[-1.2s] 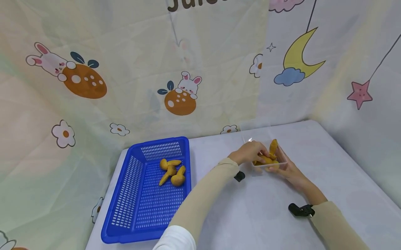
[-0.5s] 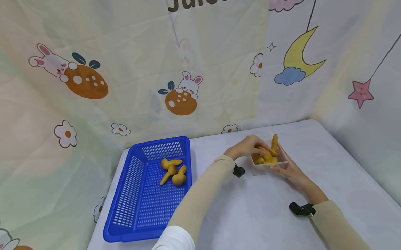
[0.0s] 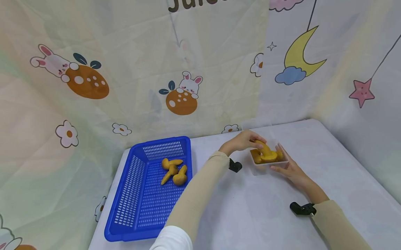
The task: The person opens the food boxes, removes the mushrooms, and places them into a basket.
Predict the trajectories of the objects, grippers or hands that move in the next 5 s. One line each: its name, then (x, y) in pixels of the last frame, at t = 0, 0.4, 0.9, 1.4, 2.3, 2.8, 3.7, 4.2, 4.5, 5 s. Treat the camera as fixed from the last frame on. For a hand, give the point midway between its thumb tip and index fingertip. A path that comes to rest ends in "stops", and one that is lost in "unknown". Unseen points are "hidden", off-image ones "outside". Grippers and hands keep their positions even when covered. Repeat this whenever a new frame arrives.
slender yellow mushroom: (266, 151) (258, 143) (223, 136) (184, 149) (157, 156) (153, 158) (149, 166) stops
left hand: (267, 146) (257, 138) (221, 129) (183, 143) (154, 154) (149, 156) (160, 147) (190, 130) (215, 129) (263, 140)

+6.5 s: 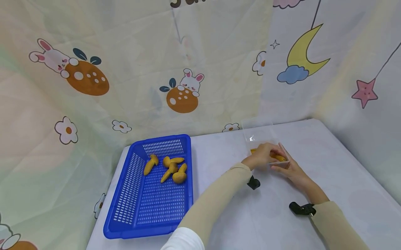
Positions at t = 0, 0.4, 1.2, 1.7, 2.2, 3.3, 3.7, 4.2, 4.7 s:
curved yellow mushroom: (279, 157) (280, 155) (275, 141) (240, 137) (196, 149) (156, 164) (161, 174) stops
left hand: (285, 160) (286, 157) (277, 135) (240, 131) (195, 143) (154, 160) (152, 156) (170, 143) (208, 133)

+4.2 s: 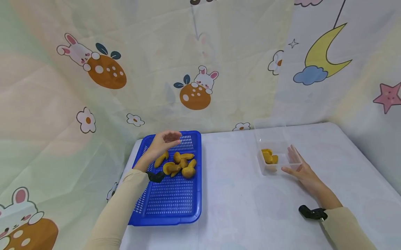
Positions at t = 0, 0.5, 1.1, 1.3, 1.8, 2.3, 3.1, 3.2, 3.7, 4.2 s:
wide-capped yellow mushroom: (267, 156) (267, 156) (267, 156) (267, 156) (271, 158) (271, 159) (273, 158) (273, 158) (276, 152) (278, 148)
left hand: (181, 139) (220, 131) (264, 143) (272, 147) (276, 158) (277, 163) (276, 162) (276, 162) (283, 152) (285, 144)

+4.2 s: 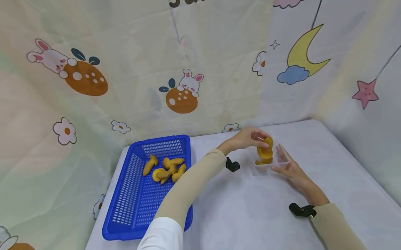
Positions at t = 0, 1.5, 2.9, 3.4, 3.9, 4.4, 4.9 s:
wide-capped yellow mushroom: (266, 148) (169, 171) (165, 183) stops
left hand: (271, 144) (167, 166) (163, 163) (202, 138) (244, 137) (267, 144) (277, 149)

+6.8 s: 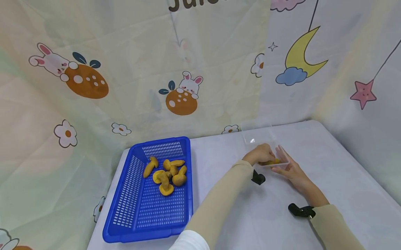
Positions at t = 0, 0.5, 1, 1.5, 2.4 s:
thick-stemmed yellow mushroom: (271, 162) (271, 157) (267, 147) (235, 144) (166, 153)
left hand: (277, 162) (278, 155) (273, 144) (240, 140) (168, 149)

